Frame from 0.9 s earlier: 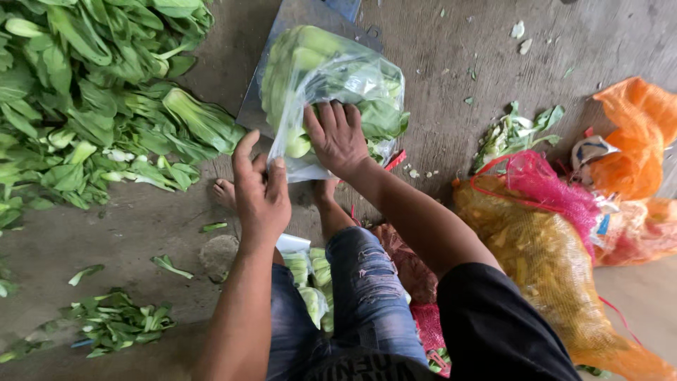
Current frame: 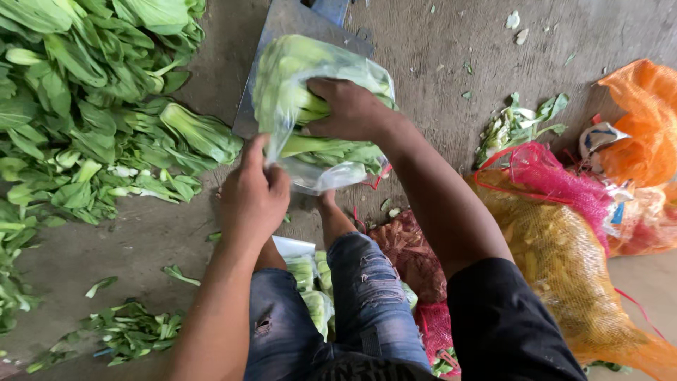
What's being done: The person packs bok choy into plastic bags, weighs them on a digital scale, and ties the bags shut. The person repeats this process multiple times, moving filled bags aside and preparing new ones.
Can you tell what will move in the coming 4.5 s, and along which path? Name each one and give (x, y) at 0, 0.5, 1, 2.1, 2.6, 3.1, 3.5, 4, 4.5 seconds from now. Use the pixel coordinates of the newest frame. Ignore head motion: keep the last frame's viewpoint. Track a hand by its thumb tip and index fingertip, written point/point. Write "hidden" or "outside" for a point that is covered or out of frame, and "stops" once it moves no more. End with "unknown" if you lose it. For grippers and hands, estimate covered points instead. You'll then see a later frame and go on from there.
clear plastic bag of bok choy: (320, 111) (331, 105) (333, 109) (337, 112) (334, 111) (345, 108) (341, 103) (341, 103) (332, 100)
left hand: (277, 169)/(264, 133) (276, 92)/(269, 88) (277, 76)/(268, 76) (307, 40)/(307, 33) (310, 36)/(304, 31) (319, 65)/(302, 23) (258, 257)/(248, 249) (273, 270)/(265, 262) (320, 129)/(277, 131)
right hand: (308, 136)/(305, 87) (417, 112)/(435, 91) (428, 106)/(439, 103) (324, 72)/(341, 46) (315, 71)/(324, 51) (418, 215)/(424, 184) (415, 240)/(419, 221) (391, 248)/(391, 231) (367, 104)/(391, 46)

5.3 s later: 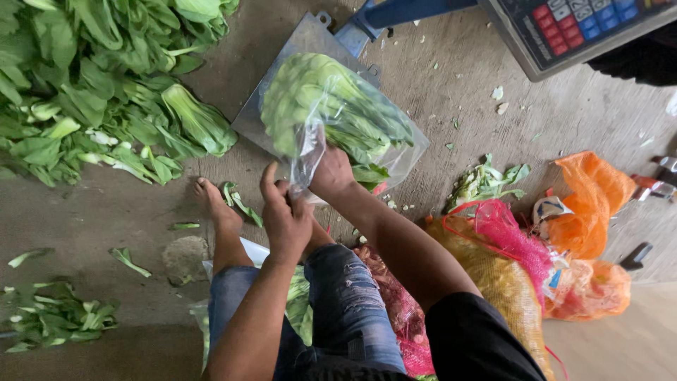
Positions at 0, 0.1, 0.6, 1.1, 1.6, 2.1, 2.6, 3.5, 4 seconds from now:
clear plastic bag of bok choy: (333, 119) (329, 118) (330, 121) (331, 122) (326, 133) (316, 146) (323, 139) (320, 136) (321, 148)
left hand: (295, 192)/(274, 162) (301, 188)/(281, 160) (309, 181)/(277, 169) (283, 187)/(278, 183) (261, 200)/(261, 201) (225, 209)/(227, 210) (319, 159)/(320, 164) (281, 197)/(287, 204) (220, 200)/(220, 203)
right hand: (295, 162)/(298, 126) (302, 163)/(301, 125) (340, 149)/(348, 121) (410, 90)/(415, 84) (420, 100)/(422, 100) (434, 151)/(431, 154) (398, 177)/(392, 179) (348, 170)/(348, 166) (437, 180)/(437, 182)

